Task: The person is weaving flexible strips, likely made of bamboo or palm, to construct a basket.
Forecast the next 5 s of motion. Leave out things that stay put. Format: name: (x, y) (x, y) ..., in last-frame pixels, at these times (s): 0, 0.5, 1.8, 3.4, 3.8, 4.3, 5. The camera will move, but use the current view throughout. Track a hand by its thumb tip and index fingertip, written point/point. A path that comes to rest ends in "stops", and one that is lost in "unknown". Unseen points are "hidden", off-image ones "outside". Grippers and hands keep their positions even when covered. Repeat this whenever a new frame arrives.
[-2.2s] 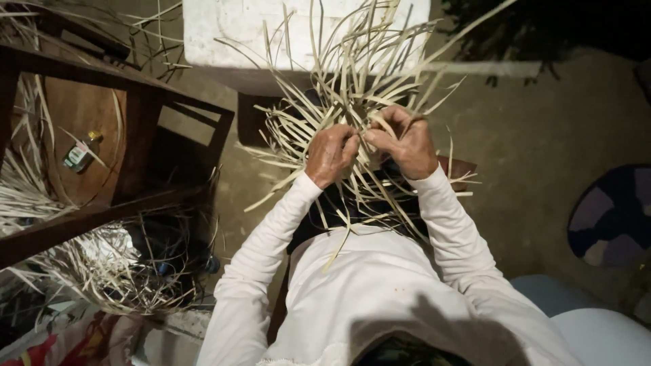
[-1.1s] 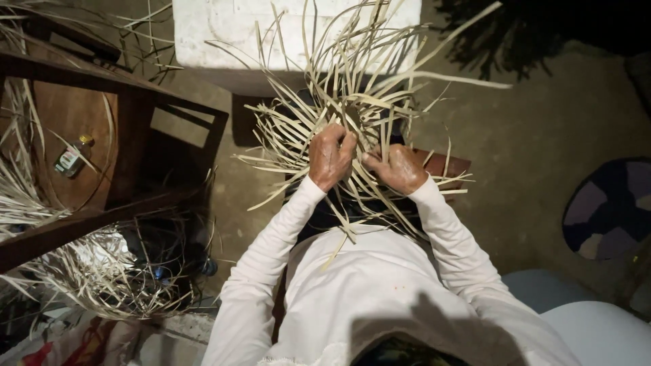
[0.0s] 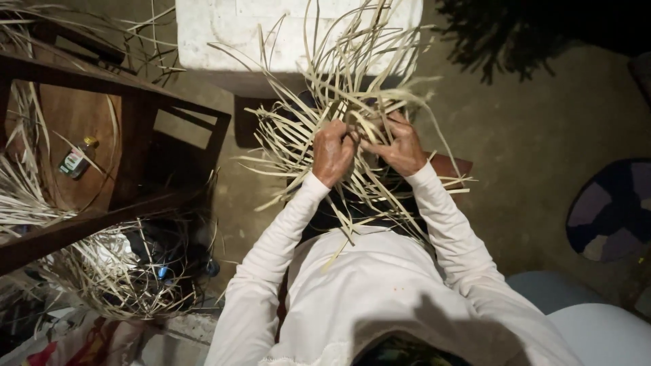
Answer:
left hand: (353, 132)/(355, 135) (355, 134)/(349, 143) (359, 139)/(356, 143) (359, 134)/(363, 134) (373, 142)/(373, 143) (369, 134)/(368, 135) (370, 130)/(370, 134)
right hand: (359, 143)/(368, 128) (377, 141)/(385, 125) (363, 138)/(375, 145) (368, 146)/(378, 148) (380, 160)/(384, 160) (378, 130)/(390, 128) (361, 178)/(356, 170)

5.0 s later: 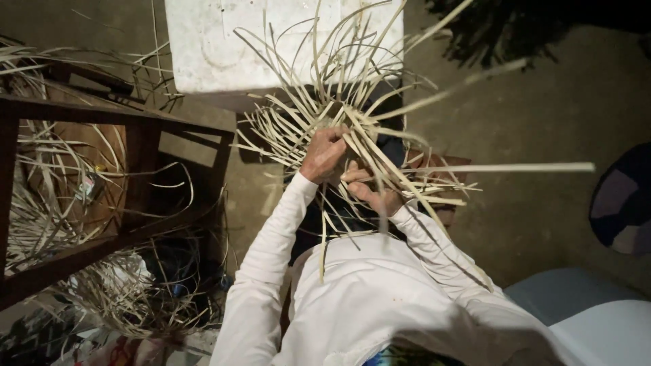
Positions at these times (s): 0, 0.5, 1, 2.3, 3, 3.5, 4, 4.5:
partly woven palm-strip basket: (344, 134) (340, 134) (338, 138) (333, 137) (337, 147) (334, 138) stops
left hand: (356, 138)/(357, 141) (354, 142)/(351, 145) (355, 153)/(358, 151) (363, 158)/(351, 166) (321, 191)/(307, 138) (251, 214)/(248, 171) (350, 152)/(330, 151) (328, 141)/(325, 147)
right hand: (351, 186)/(346, 178) (397, 158)/(364, 144) (381, 157)/(387, 157) (334, 97)/(321, 80) (370, 146)/(364, 131) (391, 139)/(392, 134) (389, 147)/(382, 136) (365, 144)/(357, 136)

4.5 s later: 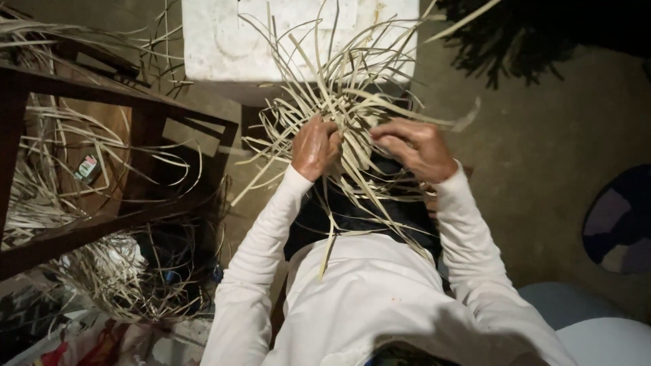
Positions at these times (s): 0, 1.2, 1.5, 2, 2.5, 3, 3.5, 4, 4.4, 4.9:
partly woven palm-strip basket: (344, 128) (339, 129) (341, 129) (342, 130) (327, 131) (329, 131) (333, 124) (345, 124) (350, 130) (344, 128)
left hand: (340, 135)/(336, 141) (342, 138)/(343, 142) (346, 140)/(347, 143) (350, 141)/(352, 141) (345, 139)/(347, 138) (347, 140)/(345, 144) (348, 139)/(345, 141) (355, 145)/(354, 146) (360, 145)/(358, 145) (351, 139)/(352, 144)
right hand: (379, 140)/(371, 132) (368, 139)/(369, 144) (358, 151)/(362, 154) (354, 140)/(363, 135) (356, 152)/(361, 147) (354, 154)/(357, 147) (369, 152)/(367, 148) (371, 141)/(370, 140) (370, 125)/(376, 116) (368, 144)/(371, 136)

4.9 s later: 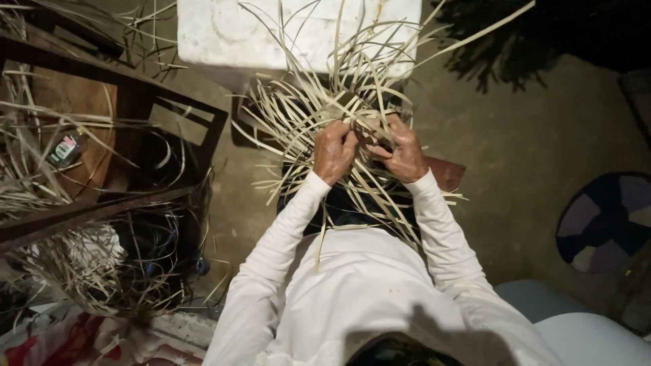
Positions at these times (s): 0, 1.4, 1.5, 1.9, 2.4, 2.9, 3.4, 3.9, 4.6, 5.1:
partly woven palm-strip basket: (348, 122) (349, 128) (350, 128) (346, 129) (349, 129) (350, 129) (350, 131) (349, 136) (350, 123) (342, 126)
left hand: (353, 133)/(354, 138) (357, 140)/(359, 141) (357, 140)/(358, 142) (361, 132)/(365, 128) (361, 132)/(354, 142) (363, 136)/(357, 143) (366, 139)/(359, 145) (370, 142)/(356, 153) (350, 141)/(342, 143) (334, 149)/(331, 153)
right hand: (372, 139)/(375, 131) (372, 139)/(375, 144) (367, 137)/(371, 141) (564, 138)/(503, 159) (374, 141)/(371, 133) (377, 138)/(386, 132) (377, 140)/(385, 141) (333, 195)/(331, 184) (324, 201)/(342, 194) (349, 144)/(346, 131)

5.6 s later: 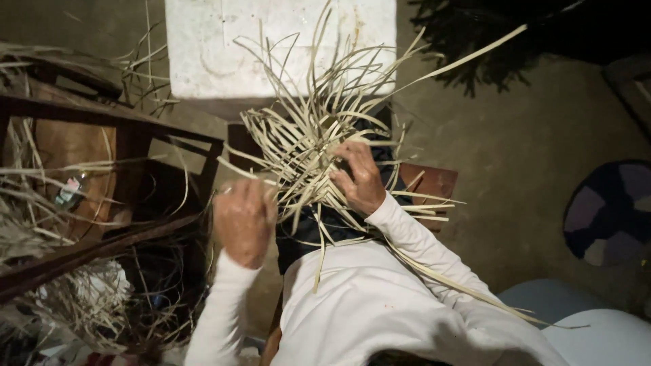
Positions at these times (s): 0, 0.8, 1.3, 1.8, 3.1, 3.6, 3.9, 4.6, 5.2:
left hand: (273, 194)/(265, 191) (328, 159)/(321, 172) (329, 164)/(327, 171) (327, 164)/(328, 163) (332, 160)/(330, 161) (333, 163)/(331, 168) (332, 164)/(329, 161) (332, 163)/(329, 173) (331, 158)/(331, 167)
right hand: (328, 171)/(332, 153) (339, 171)/(339, 163) (328, 158)/(325, 153) (328, 164)/(333, 162) (345, 176)/(351, 173) (337, 155)/(341, 161) (337, 156)/(343, 149) (341, 181)/(345, 170) (347, 176)/(362, 173)

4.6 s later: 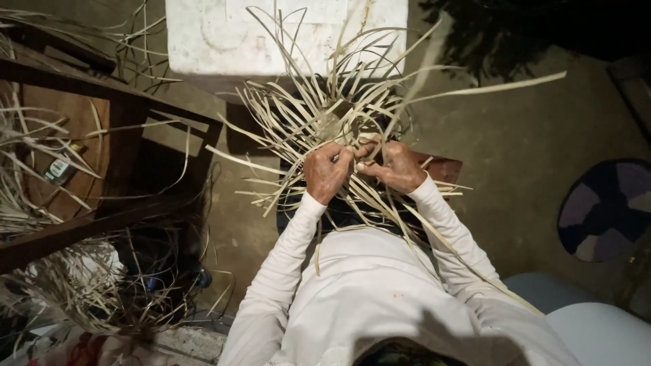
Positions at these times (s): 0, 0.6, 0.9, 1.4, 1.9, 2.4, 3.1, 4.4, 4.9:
left hand: (349, 149)/(345, 159) (347, 144)/(346, 153) (352, 145)/(347, 154) (356, 150)/(351, 156) (352, 148)/(348, 151) (355, 145)/(350, 153) (356, 145)/(350, 154) (351, 140)/(350, 140) (352, 144)/(348, 153)
right hand: (358, 168)/(361, 156) (364, 162)/(378, 161) (364, 159)/(368, 154) (353, 144)/(365, 157) (353, 146)/(364, 139) (365, 159)/(374, 148) (370, 155)/(383, 154) (640, 186)/outside (380, 162)/(373, 152)

